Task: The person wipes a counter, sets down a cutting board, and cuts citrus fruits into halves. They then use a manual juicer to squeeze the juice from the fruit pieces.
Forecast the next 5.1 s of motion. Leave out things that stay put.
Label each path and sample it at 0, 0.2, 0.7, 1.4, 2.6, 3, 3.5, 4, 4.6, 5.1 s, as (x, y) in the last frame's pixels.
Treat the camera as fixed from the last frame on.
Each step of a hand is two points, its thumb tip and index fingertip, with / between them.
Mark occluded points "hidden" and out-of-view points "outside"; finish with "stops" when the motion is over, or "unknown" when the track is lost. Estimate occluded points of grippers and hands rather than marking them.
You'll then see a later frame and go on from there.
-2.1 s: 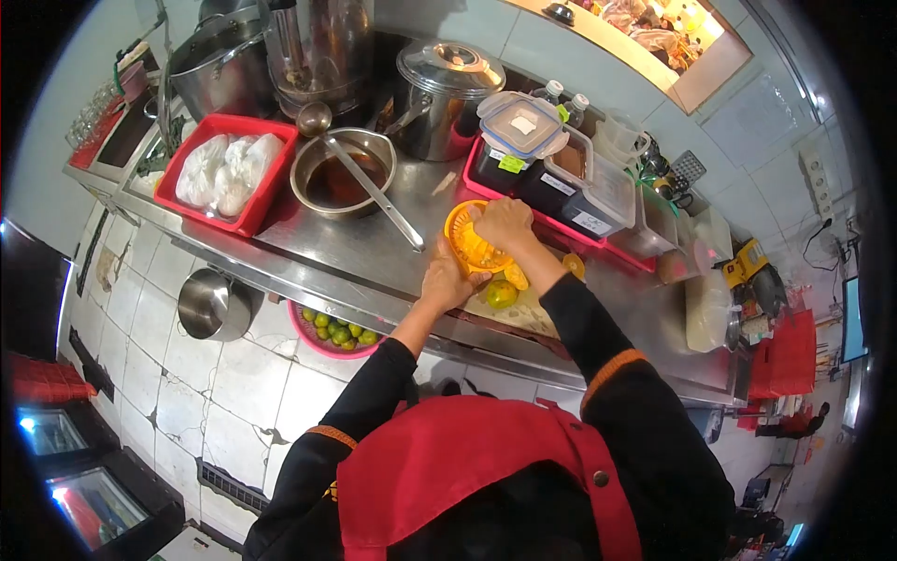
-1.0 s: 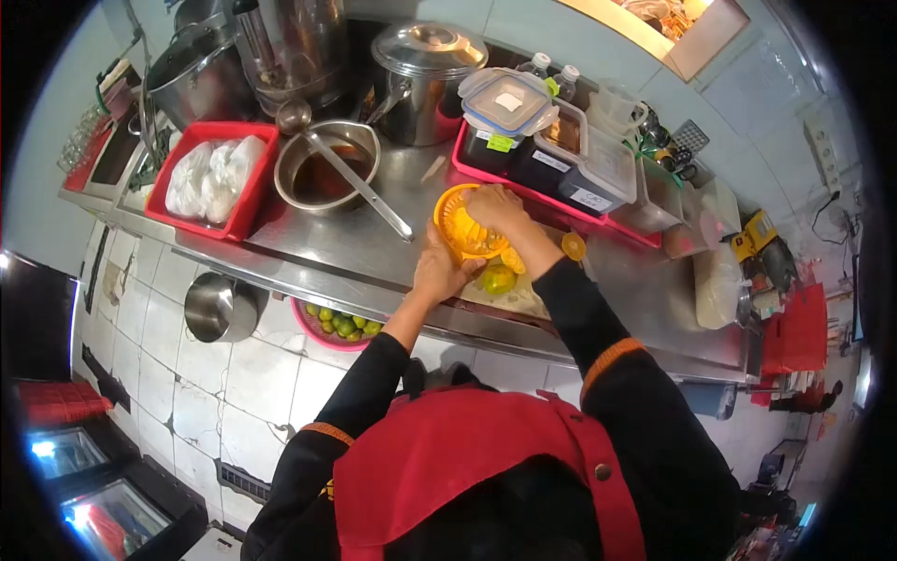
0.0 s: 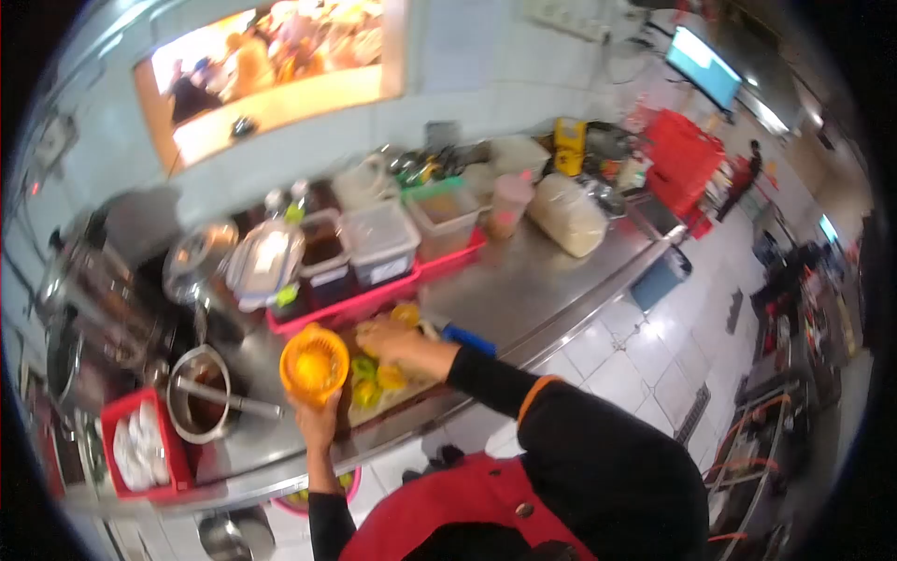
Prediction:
green citrus half: hidden (326, 328) (301, 356) (298, 350) (313, 350) (311, 345) (306, 346) (304, 349) (375, 341) (375, 341)
green citrus half: (406, 316) (406, 316) (406, 316) (406, 316) (406, 316) (406, 316) (406, 316) (406, 316) (398, 313) (302, 341)
right hand: (386, 357)/(362, 338) (322, 345)/(328, 310) (312, 371)/(293, 345) (290, 360)/(287, 346) (298, 351)/(308, 341) (299, 346)/(308, 341) (300, 352)/(307, 342) (297, 355)/(307, 352) (391, 325)/(396, 305) (302, 349)/(309, 328)

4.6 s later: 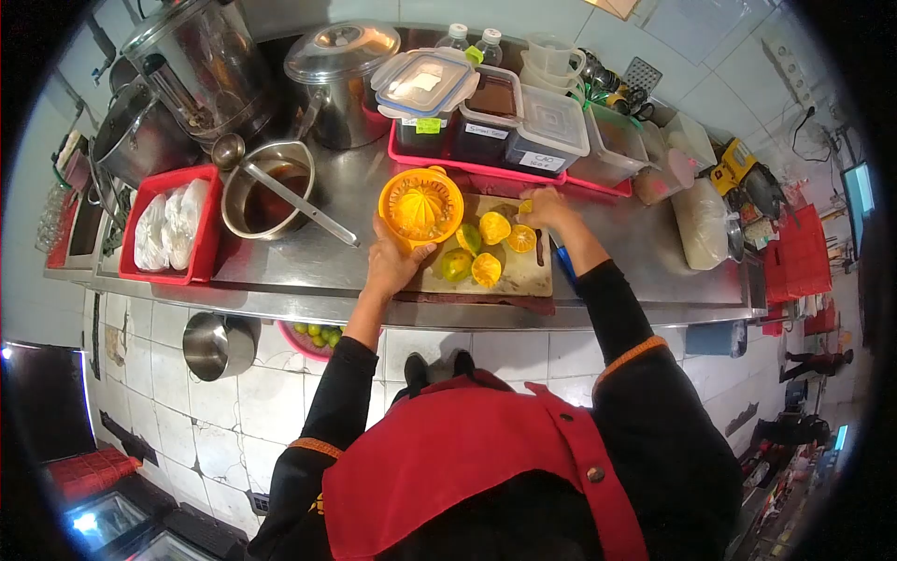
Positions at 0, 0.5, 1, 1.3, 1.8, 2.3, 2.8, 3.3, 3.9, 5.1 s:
green citrus half: (527, 208) (422, 181) (418, 191) (419, 186) (415, 194) (416, 198) (413, 195) (414, 190) (448, 207) hidden
green citrus half: (521, 238) (521, 238) (521, 238) (521, 238) (521, 238) hidden hidden hidden hidden (422, 192)
right hand: (516, 215)/(528, 199) (419, 189)/(436, 172) (412, 208)/(420, 180) (399, 181)/(421, 170) (412, 204)/(414, 180) (396, 201)/(426, 198) (393, 194)/(418, 184) (399, 184)/(426, 183) (441, 204)/(459, 191) (423, 207)/(412, 178)

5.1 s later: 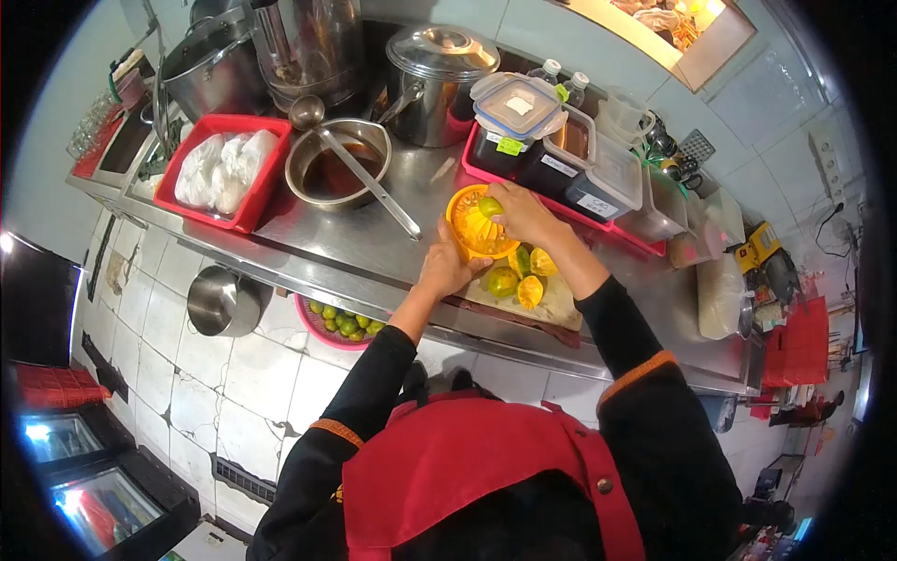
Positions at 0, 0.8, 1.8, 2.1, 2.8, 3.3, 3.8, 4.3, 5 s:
green citrus half: (491, 206) (487, 209) (485, 203) (486, 207) (490, 209) (552, 238) hidden hidden hidden
bunch of squeezed citrus peels: (516, 286) (516, 286) (516, 286) (516, 286) (516, 286) (516, 286) (527, 293) (569, 314) (668, 459)
left hand: (487, 261)/(439, 214) (488, 260)/(440, 217) (488, 267)/(436, 217) (489, 267)/(438, 218) (488, 267)/(440, 217) (509, 302)/(488, 245) (524, 311)/(515, 262) (571, 327)/(587, 282) (679, 463)/(698, 455)
right hand: (491, 220)/(488, 191) (473, 197)/(494, 208) (482, 200)/(491, 197) (476, 195)/(496, 198) (476, 199)/(495, 203) (541, 226)/(538, 222) (518, 289)/(521, 265) (586, 306)/(576, 290) (694, 464)/(691, 451)

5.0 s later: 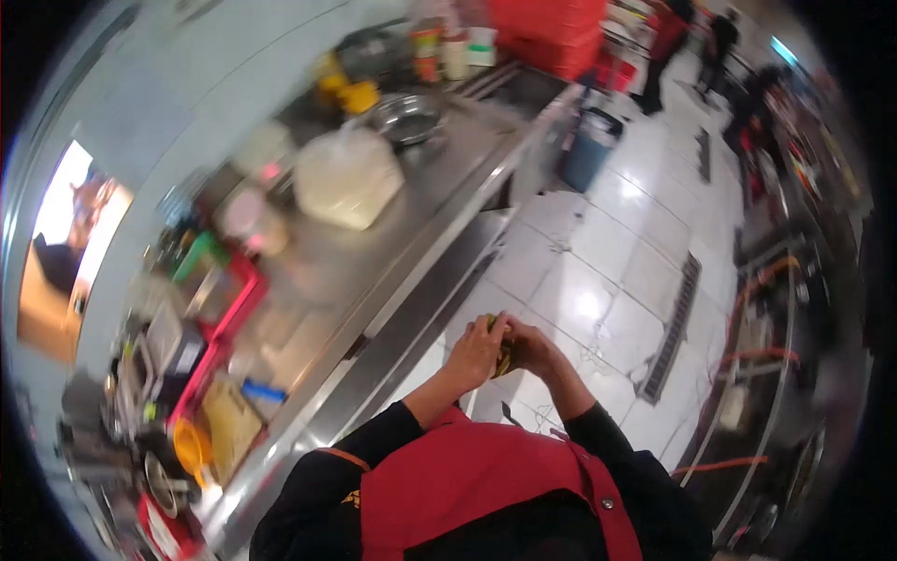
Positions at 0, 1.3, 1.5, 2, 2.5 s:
bunch of squeezed citrus peels: (500, 346) (606, 105) hidden hidden hidden
left hand: (494, 353)/(504, 314) (602, 146)/(600, 134) (573, 202)/(566, 202) (525, 269)/(521, 280) (508, 414)/(499, 417)
right hand: (509, 331)/(492, 321) (615, 101)/(612, 102) (598, 138)/(596, 140) (523, 237)/(530, 237) (469, 299)/(466, 298)

